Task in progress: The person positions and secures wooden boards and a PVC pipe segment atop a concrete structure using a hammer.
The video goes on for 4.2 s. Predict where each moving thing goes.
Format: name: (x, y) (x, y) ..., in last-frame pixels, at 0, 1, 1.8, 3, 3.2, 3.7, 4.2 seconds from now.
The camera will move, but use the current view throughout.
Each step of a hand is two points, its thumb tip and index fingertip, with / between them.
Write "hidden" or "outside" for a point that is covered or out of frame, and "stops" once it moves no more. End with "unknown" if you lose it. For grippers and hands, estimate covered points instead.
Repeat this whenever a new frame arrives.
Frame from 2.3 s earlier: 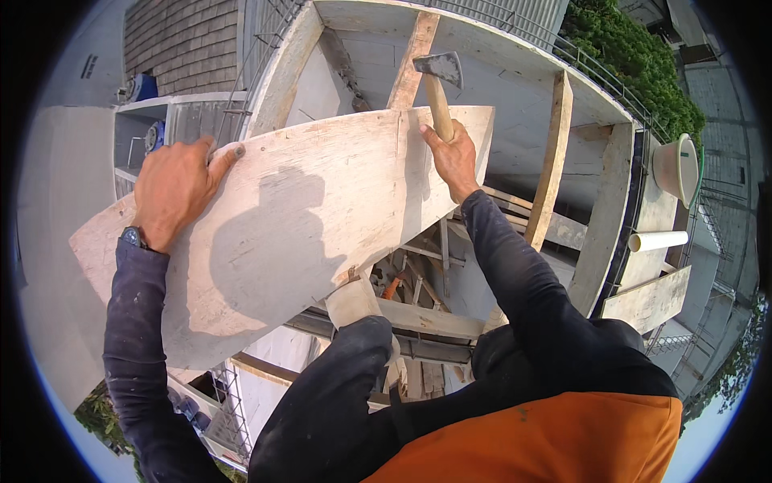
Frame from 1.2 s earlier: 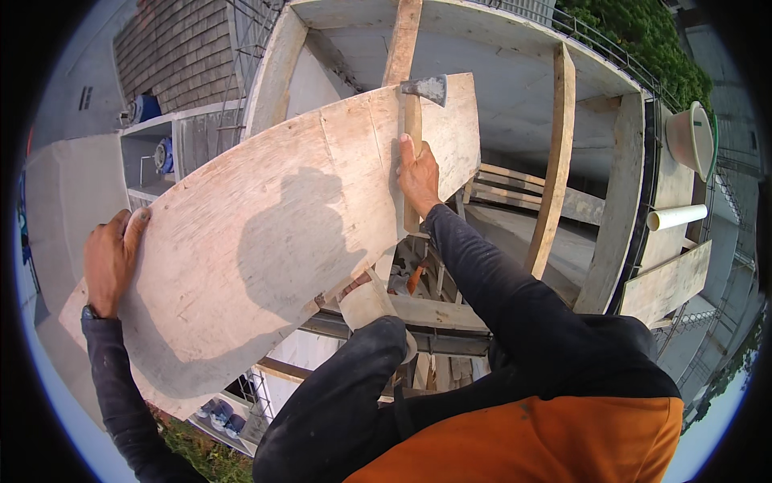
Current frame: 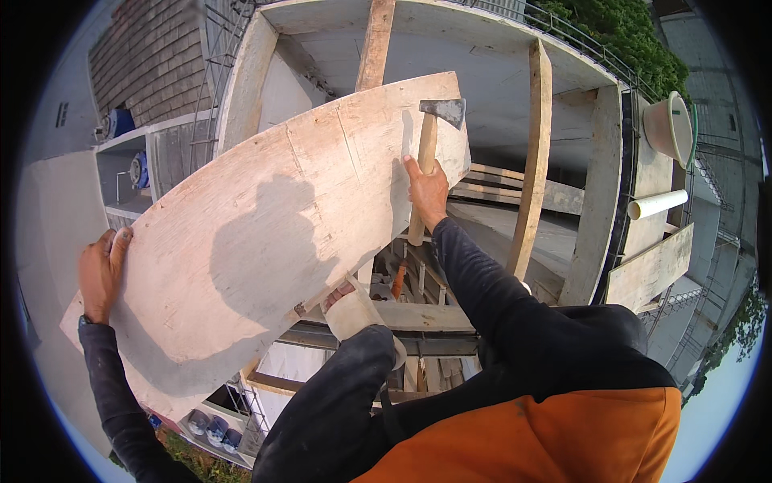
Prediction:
large plywood board: (277, 223) (283, 217) (321, 181) (311, 207) (295, 225) (267, 234) (251, 239)
hatchet with wooden handle: (427, 155) (474, 207) (468, 227) (528, 175) (535, 175) (270, 312) (256, 303)
left hand: (125, 229)/(116, 236) (228, 331)/(245, 334) (169, 305)/(178, 293) (220, 323)/(229, 308) (230, 326)/(242, 310) (215, 328)/(228, 310) (210, 320)/(220, 305)
right hand: (413, 156)/(421, 167) (464, 186)/(462, 188) (448, 214)/(452, 218) (500, 175)/(510, 167) (508, 181)/(523, 177) (290, 327)/(274, 295) (276, 318)/(256, 287)

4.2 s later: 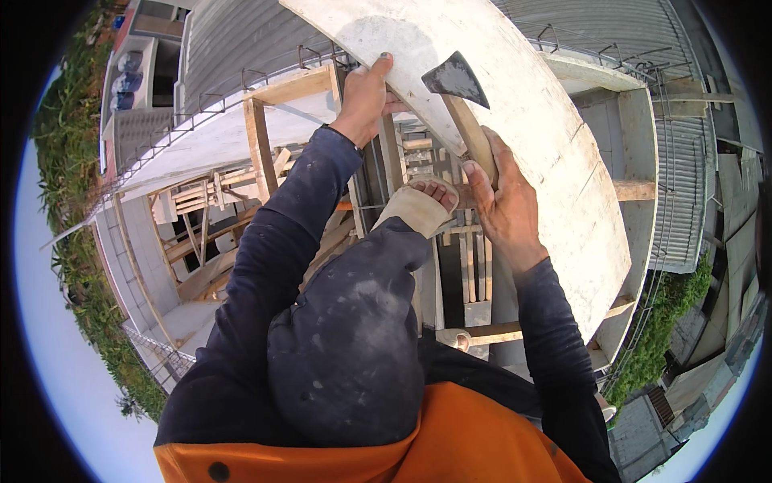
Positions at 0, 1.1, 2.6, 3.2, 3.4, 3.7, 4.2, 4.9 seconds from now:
large plywood board: (513, 115) (503, 143) (537, 192) (529, 190) (541, 196) (543, 214) (547, 226) (547, 235)
hatchet with wooden handle: (474, 136) (572, 250) (524, 313) (524, 300) (523, 297) (534, 346) (529, 355) (528, 359)
left hand: (392, 54)/(398, 62) (378, 79)/(383, 86) (527, 234)/(524, 237) (530, 233)/(526, 237) (525, 231)/(520, 235) (510, 227)/(502, 225) (524, 272)/(510, 265) (517, 288)/(507, 283)
right hand: (471, 167)/(488, 134) (561, 248)/(554, 255) (519, 317)/(520, 320) (518, 306)/(521, 312) (519, 304)/(519, 311) (538, 346)/(522, 342) (533, 354)/(517, 354) (530, 360)/(514, 360)

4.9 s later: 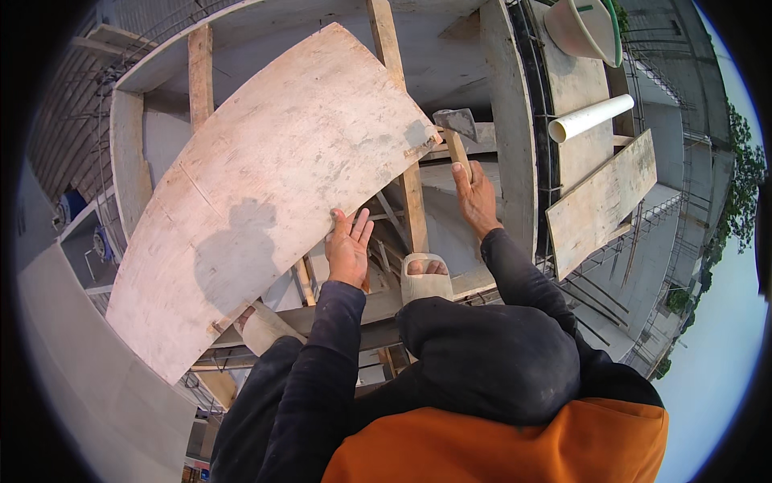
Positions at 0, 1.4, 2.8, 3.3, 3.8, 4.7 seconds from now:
large plywood board: (265, 181) (266, 185) (255, 195) (252, 192) (265, 192) (263, 192)
hatchet with wooden handle: (460, 159) (451, 158) (411, 63) (379, 46) (383, 33) (367, 36)
left hand: (334, 210)/(344, 205) (332, 209)/(343, 208) (337, 210)/(352, 209) (266, 102)/(244, 82) stops
right hand: (454, 164)/(464, 177) (445, 164)/(451, 173) (402, 71)/(417, 72) (367, 28)/(369, 51) (363, 20)/(371, 44) (357, 40)/(379, 38)

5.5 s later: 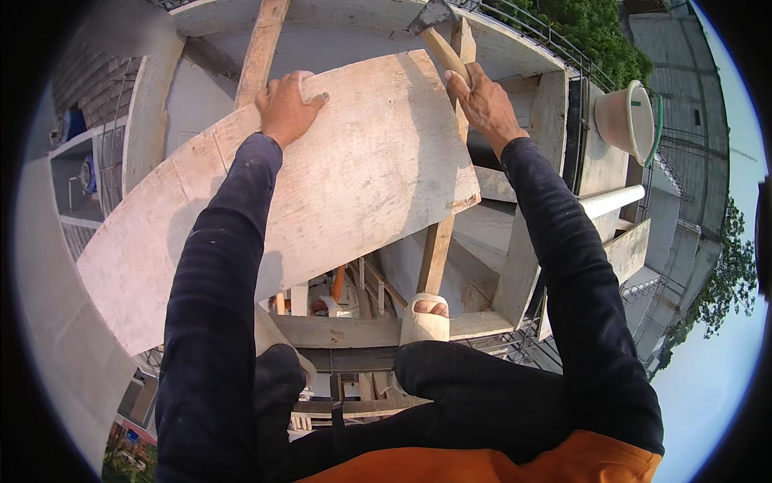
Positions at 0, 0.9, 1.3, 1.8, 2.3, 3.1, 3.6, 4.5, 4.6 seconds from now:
large plywood board: (292, 193) (292, 194) (288, 192) (290, 192) (290, 194) (313, 200) (316, 199) (312, 200) (309, 201)
hatchet with wooden handle: (457, 72) (464, 76) (458, 85) (462, 85) (439, 95) (503, 133) (484, 130) (470, 125) (469, 122)
left hand: (326, 95)/(309, 76) (322, 98)/(310, 77) (320, 99)/(308, 77) (322, 101)/(311, 79) (321, 101)/(312, 78) (364, 108)/(349, 95) stops
right hand: (451, 75)/(469, 78) (449, 89)/(468, 90) (447, 90)/(460, 94) (447, 100)/(461, 95) (437, 103)/(454, 103) (497, 141)/(508, 140) (476, 138)/(488, 144) (459, 132)/(475, 135) (460, 131)/(474, 134)

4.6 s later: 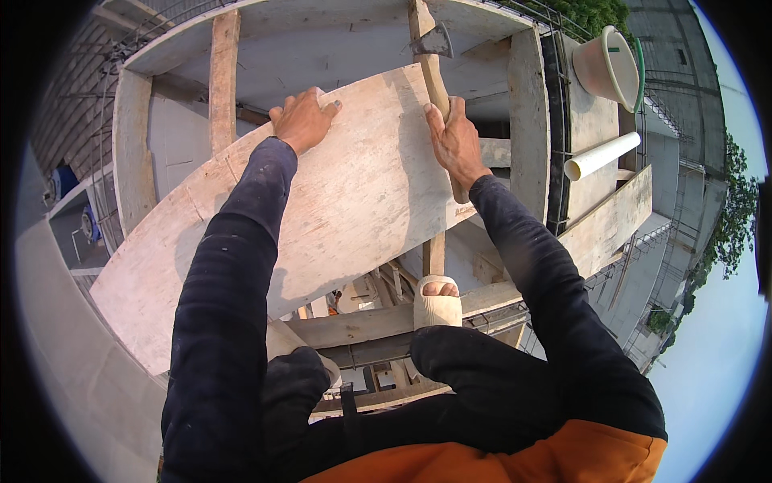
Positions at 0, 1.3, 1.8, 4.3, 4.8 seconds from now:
large plywood board: (299, 208) (254, 237) (223, 260) hidden outside
hatchet with wooden handle: (440, 99) (486, 131) (546, 122) hidden hidden
left hand: (335, 106)/(313, 94) (201, 193)/(178, 181) (141, 376)/(114, 356) outside outside
right hand: (432, 110)/(448, 110) (466, 126)/(474, 129) (545, 78)/(533, 64) unknown

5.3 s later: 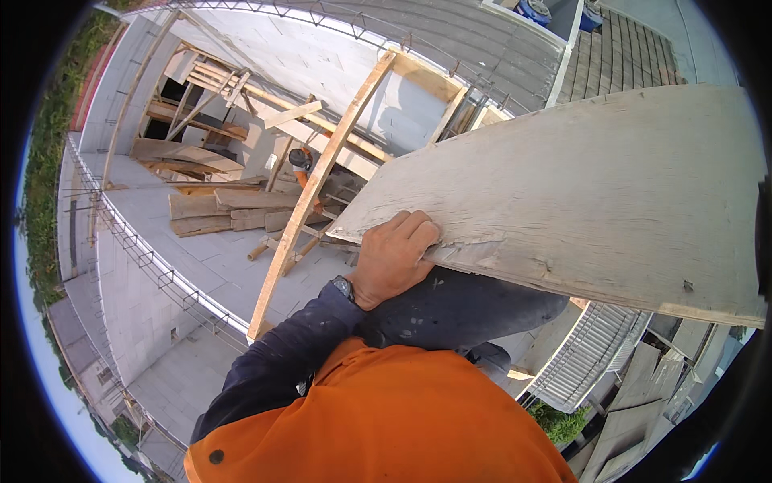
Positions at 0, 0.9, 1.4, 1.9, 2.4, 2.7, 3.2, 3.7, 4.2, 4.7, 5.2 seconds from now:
large plywood board: (561, 199) (514, 159) (450, 163) (430, 147) (386, 160) (367, 176) (362, 190) (357, 178) hidden hidden hidden
hatchet with wooden handle: hidden (653, 100) (441, 118) (397, 148) (540, 170) (577, 255) (538, 257) (546, 272) (498, 385) (470, 452) (287, 446)
left hand: (425, 255)/(434, 233) (354, 226)/(355, 207) (390, 179)/(389, 132) (418, 182)/(400, 160) (360, 185)/(352, 174) (351, 193)/(343, 186) (345, 218)/(337, 214) (354, 194)/(351, 192) (515, 157)/(515, 155) (574, 317)/(579, 314) (543, 323)/(550, 314)
right hand: (742, 174)/(743, 147) (624, 143)/(626, 101) (466, 164)/(467, 117) (420, 170)/(414, 139) (524, 187)/(527, 173) (561, 255)/(567, 250) (526, 271)/(533, 262) (536, 277)/(543, 276) (496, 378)/(503, 382) (478, 446)/(470, 454) (298, 444)/(282, 439)

